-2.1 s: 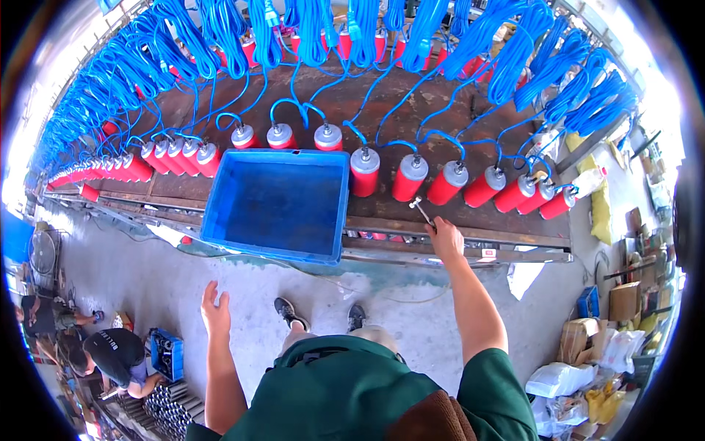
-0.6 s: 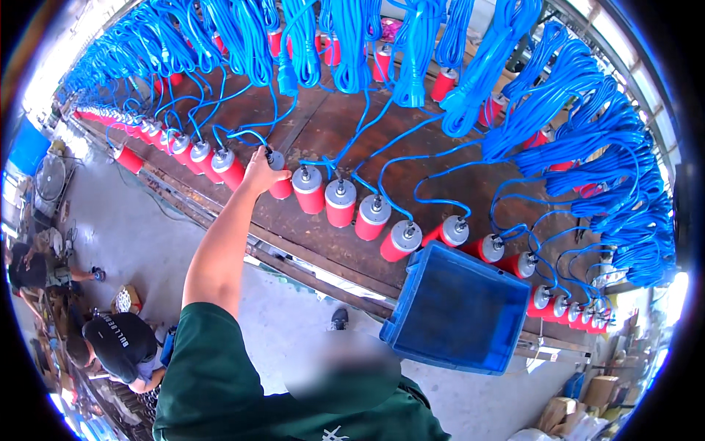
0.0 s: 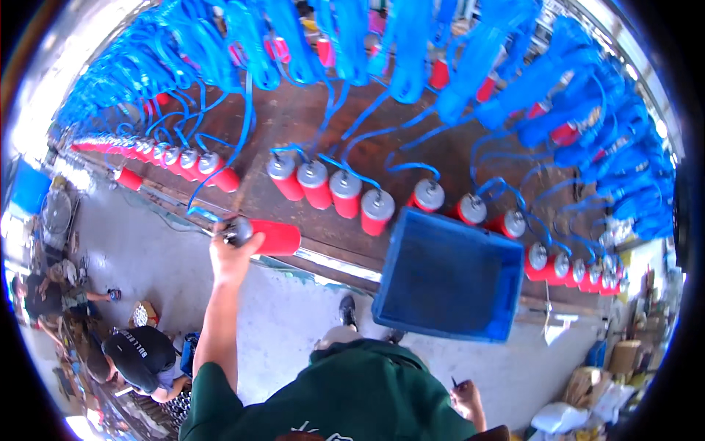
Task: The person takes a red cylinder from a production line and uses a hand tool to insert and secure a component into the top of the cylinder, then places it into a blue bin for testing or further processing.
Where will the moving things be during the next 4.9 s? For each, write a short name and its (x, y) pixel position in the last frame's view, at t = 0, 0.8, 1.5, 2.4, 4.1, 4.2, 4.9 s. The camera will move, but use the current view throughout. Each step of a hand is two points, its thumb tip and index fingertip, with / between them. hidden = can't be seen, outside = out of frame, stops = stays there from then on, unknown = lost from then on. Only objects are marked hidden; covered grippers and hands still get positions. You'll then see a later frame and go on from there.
red cylinder with blue cord: (268, 237) (387, 272) (389, 272) (390, 272) (385, 265) stops
metal T-handle tool: (455, 384) (463, 316) (433, 296) (435, 293) (425, 292) stops
left hand: (263, 235)/(245, 220) (340, 244)/(350, 247) (342, 241)/(356, 246) (344, 242)/(356, 246) (341, 234)/(350, 237) (339, 233)/(349, 237) (337, 232)/(345, 233)
right hand: (451, 390)/(456, 390) (474, 323)/(471, 312) (443, 302)/(438, 292) (458, 291)/(445, 297) (431, 299)/(435, 281) (425, 304)/(432, 282) (436, 289)/(438, 285)

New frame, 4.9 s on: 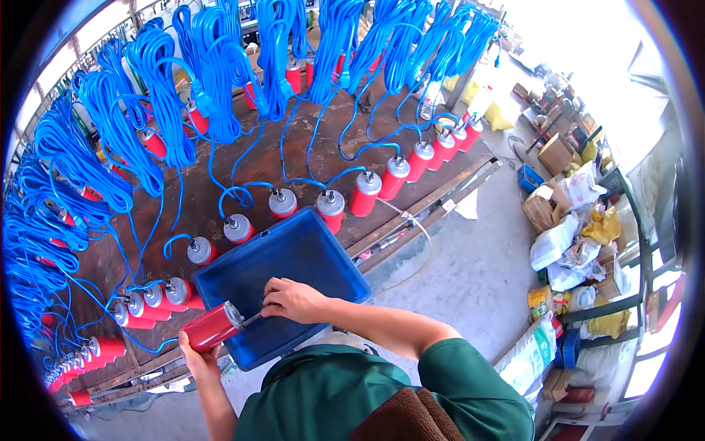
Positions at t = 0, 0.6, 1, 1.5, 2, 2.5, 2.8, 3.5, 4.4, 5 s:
red cylinder with blue cord: (211, 327) (211, 329) (212, 327) (211, 330) (207, 331) (213, 328) (215, 326) (213, 327) (237, 303) (270, 296)
metal T-handle tool: (257, 316) (254, 318) (260, 315) (262, 314) (256, 313) (263, 308) (265, 307) (261, 307) (275, 287) (314, 274)
air hose with metal nozzle: (402, 213) (402, 213) (402, 213) (402, 213) (387, 209) (352, 280) (311, 311) (308, 318) (393, 205) (391, 214)
left hand: (177, 331)/(190, 324) (176, 332)/(189, 325) (180, 328)/(195, 321) (178, 334)/(190, 328) (174, 339)/(184, 333) (181, 335)/(193, 327) (185, 332)/(197, 324) (185, 332)/(198, 324) (216, 308)/(204, 308) (249, 300)/(248, 302)
right hand: (264, 312)/(269, 305) (260, 313)/(259, 303) (278, 315)/(263, 299) (320, 249)/(316, 241) (390, 217)/(391, 206) (342, 275)/(339, 264) (291, 282)/(285, 286) (286, 281)/(280, 289) (391, 214)/(402, 221) (400, 229)/(394, 213)

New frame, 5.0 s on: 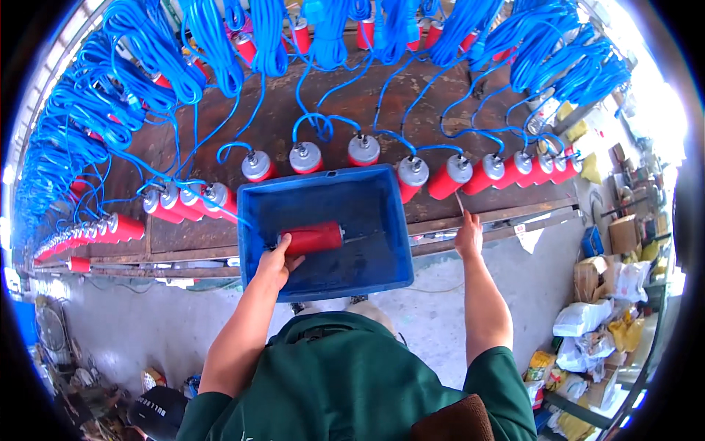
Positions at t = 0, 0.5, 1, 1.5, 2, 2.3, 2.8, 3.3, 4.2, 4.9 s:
red cylinder with blue cord: (310, 238) (307, 247) (307, 247) (307, 247) (307, 247) (307, 247) (307, 247) (307, 247) (307, 247) (327, 246)
metal T-handle tool: (363, 235) (360, 249) (360, 249) (360, 249) (360, 249) (360, 249) (360, 249) (360, 249) hidden hidden
left hand: (287, 232)/(285, 234) (291, 265)/(287, 253) (293, 279)/(292, 276) (300, 281)/(299, 282) (302, 281)/(300, 281) (303, 282)/(300, 282) (303, 281)/(300, 282) (302, 282)/(300, 282) (306, 285)/(305, 285) (325, 243)/(327, 231)
right hand: (465, 229)/(466, 210) (459, 231)/(464, 216) (413, 249)/(415, 234) (416, 250)/(415, 235) (417, 249)/(415, 235) (417, 249)/(415, 235) (417, 249)/(416, 236) (416, 249)/(415, 236) (420, 249)/(415, 235) (426, 244)/(424, 230)

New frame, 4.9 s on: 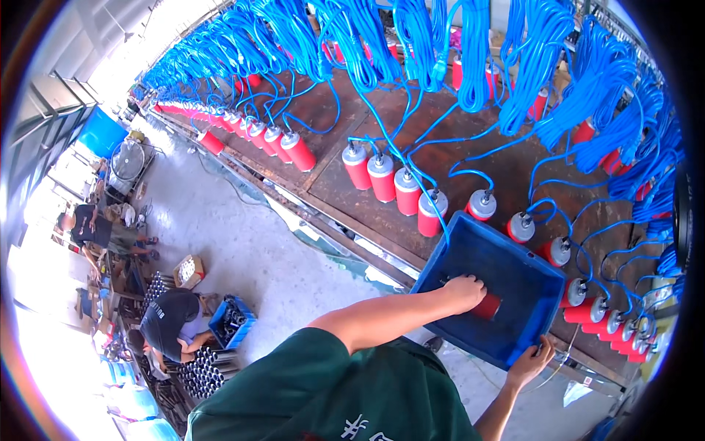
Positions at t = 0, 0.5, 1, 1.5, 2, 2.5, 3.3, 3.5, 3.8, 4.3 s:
red cylinder with blue cord: (478, 301) (472, 297) (474, 291) (465, 275) (427, 267) (425, 261) (427, 264) (428, 266) stops
metal T-handle tool: hidden hidden hidden (476, 306) (453, 292) (459, 291) (449, 291) (442, 289) stops
left hand: (474, 296)/(482, 287) (453, 304)/(481, 283) (451, 294)/(491, 281) (431, 279)/(485, 267) (406, 278)/(448, 254) (401, 272)/(443, 249) (403, 272)/(444, 253) (404, 272)/(446, 257) (406, 275)/(449, 258) (406, 277)/(453, 261)
right hand: (537, 347)/(544, 336) (529, 345)/(539, 334) (527, 339)/(536, 331) (482, 314)/(486, 314) (467, 301)/(471, 294) (464, 294)/(460, 286) (453, 294)/(460, 285) (445, 298)/(449, 296) (442, 297)/(448, 292) (442, 303)/(447, 298)

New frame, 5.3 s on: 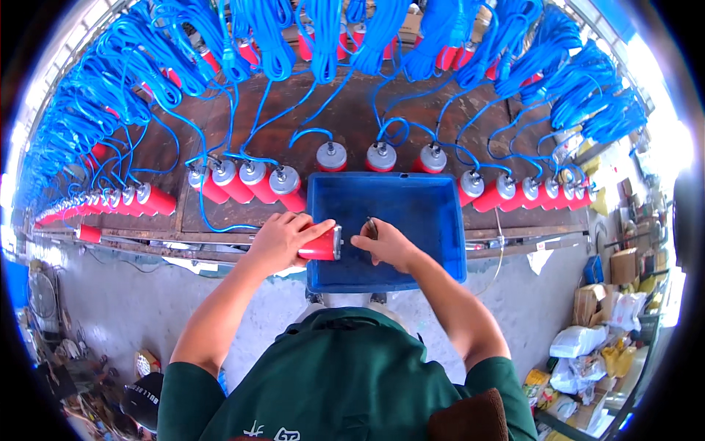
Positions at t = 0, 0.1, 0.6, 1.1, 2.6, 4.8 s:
red cylinder with blue cord: (308, 243) (313, 242) (315, 243) (216, 228) (181, 193) (181, 193)
red cylinder with blue cord: (207, 186) (207, 186) (207, 186) (207, 186) (207, 186) (298, 241)
metal T-handle tool: (371, 228) (359, 230) (358, 236) (417, 246) (409, 259) (358, 234)
left hand: (304, 258)/(333, 219) (304, 259)/(335, 221) (282, 241)/(286, 238) (214, 220)/(194, 215) (196, 156)/(190, 151) (260, 226)/(282, 229)
right hand: (350, 245)/(361, 239) (339, 238)/(348, 232) (336, 251)/(343, 234) (396, 245)/(396, 246) (395, 258)/(394, 263) (368, 237)/(364, 232)

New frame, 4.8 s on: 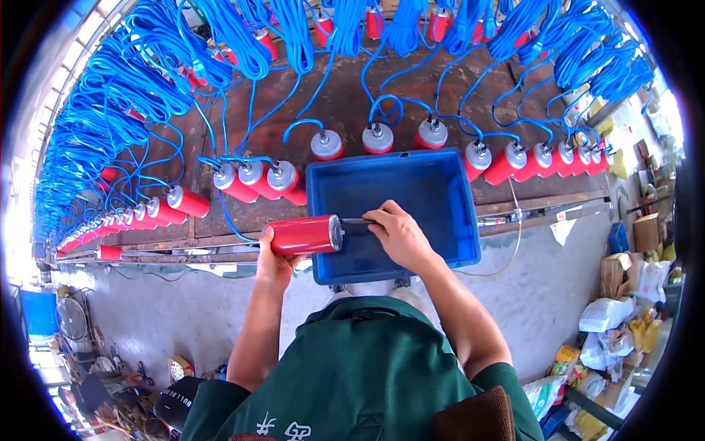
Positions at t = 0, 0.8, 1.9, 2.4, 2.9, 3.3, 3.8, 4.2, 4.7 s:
right hand: (372, 223)/(367, 218) (386, 219)/(382, 213) (384, 209)/(388, 230) (385, 230)/(373, 216) (373, 229)/(373, 212) (374, 220)/(374, 203) (376, 209)/(376, 203) (373, 210)/(372, 207) (375, 217)/(380, 201)

